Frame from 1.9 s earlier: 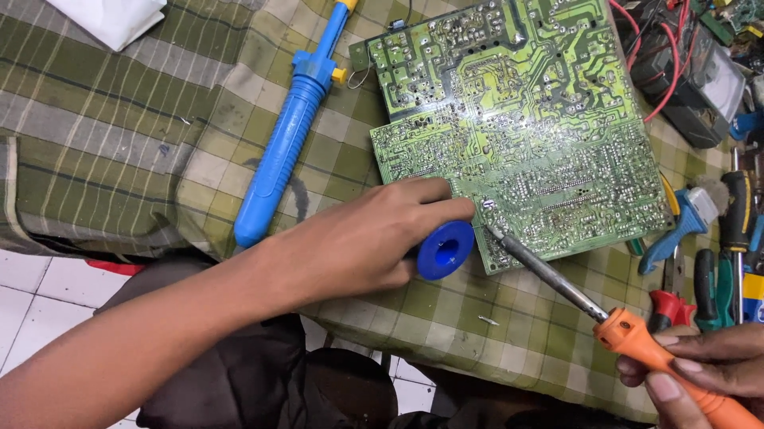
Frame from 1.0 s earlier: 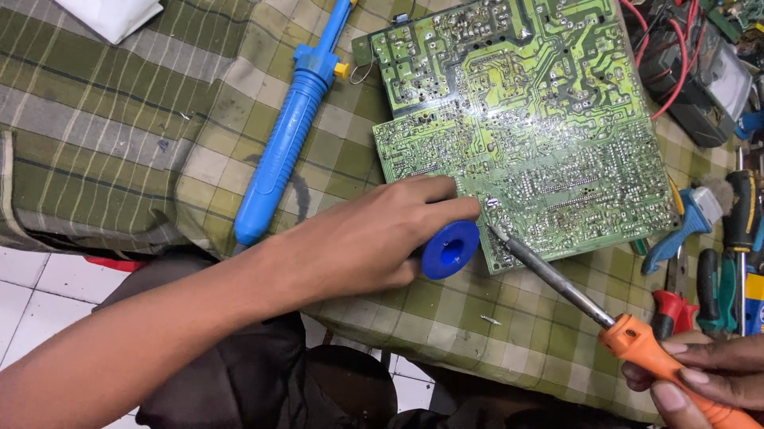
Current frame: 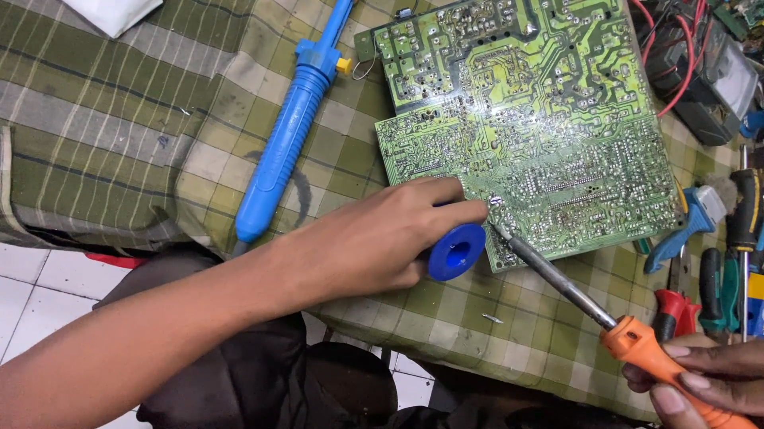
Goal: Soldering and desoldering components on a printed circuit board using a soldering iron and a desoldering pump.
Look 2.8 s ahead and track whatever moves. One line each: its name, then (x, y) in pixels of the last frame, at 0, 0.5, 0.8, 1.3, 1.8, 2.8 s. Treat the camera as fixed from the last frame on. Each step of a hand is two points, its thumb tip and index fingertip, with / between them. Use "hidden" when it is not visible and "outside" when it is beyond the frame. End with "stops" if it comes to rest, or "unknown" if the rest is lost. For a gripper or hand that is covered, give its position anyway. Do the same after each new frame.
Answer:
orange-handled soldering iron: (625, 336) (624, 338) (626, 340) (626, 339) (640, 342) (630, 344)
right hand: (664, 382)/(668, 359) (668, 387)/(680, 353) (675, 391)/(674, 345) (671, 392)/(678, 348) (676, 393)/(688, 351) (672, 398)/(678, 352)

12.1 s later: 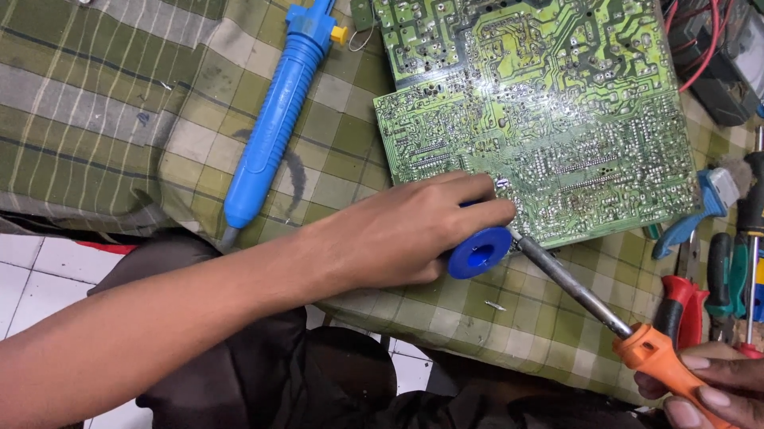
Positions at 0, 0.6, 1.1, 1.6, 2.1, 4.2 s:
orange-handled soldering iron: (640, 346) (642, 345) (640, 344) (640, 343) (640, 345) (657, 342)
blue spool of solder wire: (480, 251) (479, 247) (479, 246) (481, 244) (480, 246) (462, 256)
left hand: (458, 252)/(503, 220) (460, 251)/(506, 211) (461, 248)/(503, 211) (460, 249)/(506, 209) (458, 248)/(504, 214) (434, 256)/(474, 223)

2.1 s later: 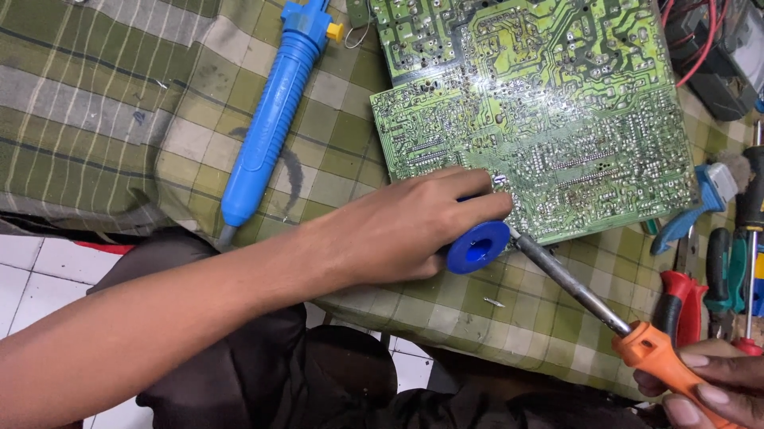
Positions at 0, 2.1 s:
orange-handled soldering iron: (640, 343) (655, 341)
blue spool of solder wire: (477, 247) (459, 257)
left hand: (456, 248)/(501, 215) (431, 257)/(471, 223)
right hand: (695, 295)/(697, 293) (720, 405)/(701, 357)

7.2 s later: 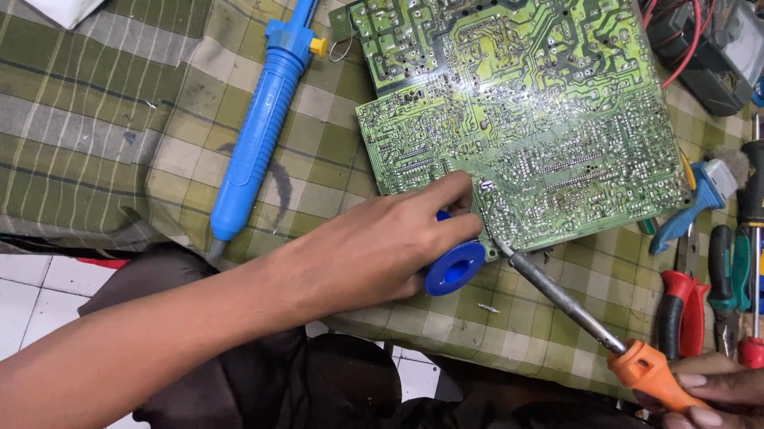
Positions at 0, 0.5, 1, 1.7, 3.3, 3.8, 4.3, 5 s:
orange-handled soldering iron: hidden hidden hidden (630, 357) (756, 327) hidden hidden outside
blue spool of solder wire: (454, 268) (455, 268) (455, 266) (455, 260) (400, 239) (390, 248) stops
blue desoldering pump: (269, 105) (269, 105) (269, 105) (269, 105) (269, 105) (269, 105) (278, 62) (516, 393)
left hand: (421, 261)/(459, 232) (418, 253)/(462, 230) (427, 257)/(465, 229) (431, 258)/(463, 227) (366, 251)/(404, 228) (412, 304)/(418, 168) (301, 74)/(263, 43) (555, 370)/(522, 392)

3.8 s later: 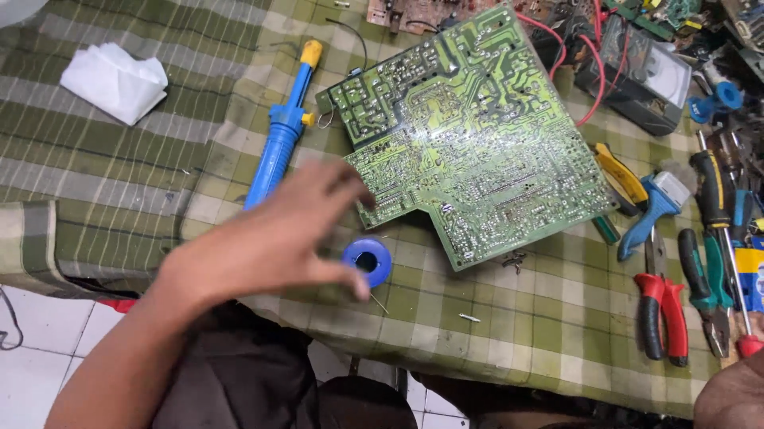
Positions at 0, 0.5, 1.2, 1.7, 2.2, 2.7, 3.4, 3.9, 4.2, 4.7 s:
orange-handled soldering iron: hidden hidden (688, 297) (702, 246) (603, 317) (561, 322) (558, 332) (554, 335) (555, 339) (546, 340)
blue desoldering pump: (279, 145) (270, 140) (466, 370) (456, 352) hidden (325, 93) (321, 107) (318, 113) (319, 124) (265, 159)
left hand: (371, 298)/(372, 200) (286, 144)/(261, 128) (486, 341)/(462, 361) (502, 338)/(474, 345) unknown

